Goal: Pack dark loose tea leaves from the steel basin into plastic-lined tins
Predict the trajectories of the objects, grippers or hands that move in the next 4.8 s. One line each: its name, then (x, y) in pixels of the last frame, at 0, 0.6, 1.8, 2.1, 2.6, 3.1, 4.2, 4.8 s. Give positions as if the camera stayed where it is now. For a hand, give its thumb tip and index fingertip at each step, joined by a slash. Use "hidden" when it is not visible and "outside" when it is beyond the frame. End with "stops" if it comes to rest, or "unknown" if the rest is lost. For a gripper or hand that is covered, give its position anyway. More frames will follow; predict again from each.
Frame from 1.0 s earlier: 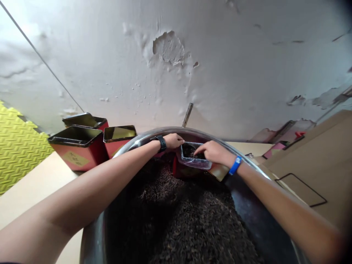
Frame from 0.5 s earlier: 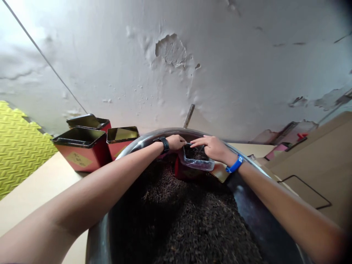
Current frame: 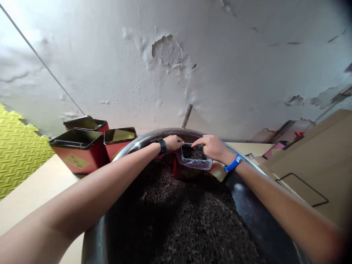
right hand: (203, 150)/(190, 150) (174, 243)/(153, 206) (193, 143)/(189, 137) (199, 151)/(193, 150) (206, 148)/(206, 154) (208, 146)/(209, 152) (208, 147)/(209, 153) (173, 225)/(160, 196)

